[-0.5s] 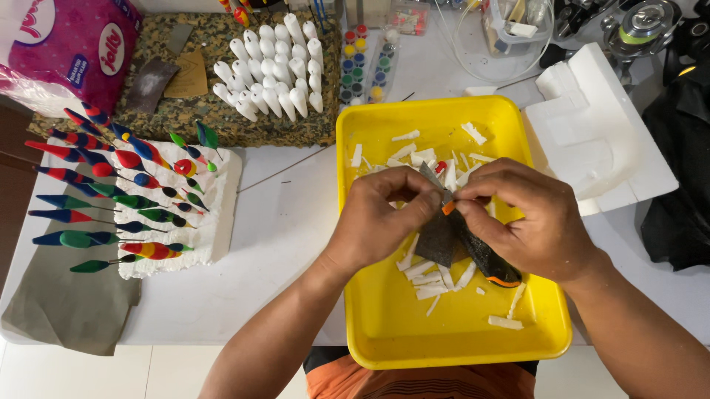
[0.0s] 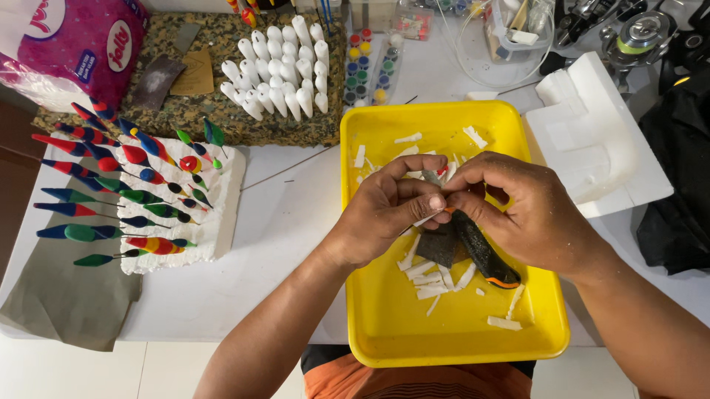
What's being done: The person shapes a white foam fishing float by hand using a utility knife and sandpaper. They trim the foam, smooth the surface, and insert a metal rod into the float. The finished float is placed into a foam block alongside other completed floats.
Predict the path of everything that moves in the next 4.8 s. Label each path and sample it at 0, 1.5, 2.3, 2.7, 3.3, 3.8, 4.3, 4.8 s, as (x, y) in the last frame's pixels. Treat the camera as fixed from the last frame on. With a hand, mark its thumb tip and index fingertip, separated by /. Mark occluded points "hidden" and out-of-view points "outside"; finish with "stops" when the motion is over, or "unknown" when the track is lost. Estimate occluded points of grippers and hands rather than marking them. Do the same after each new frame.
white tapered foam float: (429, 217) (298, 41) hidden hidden hidden hidden hidden hidden
left hand: (437, 201)/(442, 166) (364, 160)/(342, 148) (387, 179)/(376, 148) (387, 178)/(370, 148) (385, 177)/(368, 152) (384, 179)/(369, 151) (387, 179)/(369, 157) (381, 177)/(369, 152)
right hand: (455, 196)/(450, 187) (307, 11)/(311, 14) (212, 85)/(218, 86) (216, 86)/(220, 93) (223, 85)/(226, 95) (226, 87)/(228, 94) (224, 91)/(227, 95) (221, 89)/(226, 94)

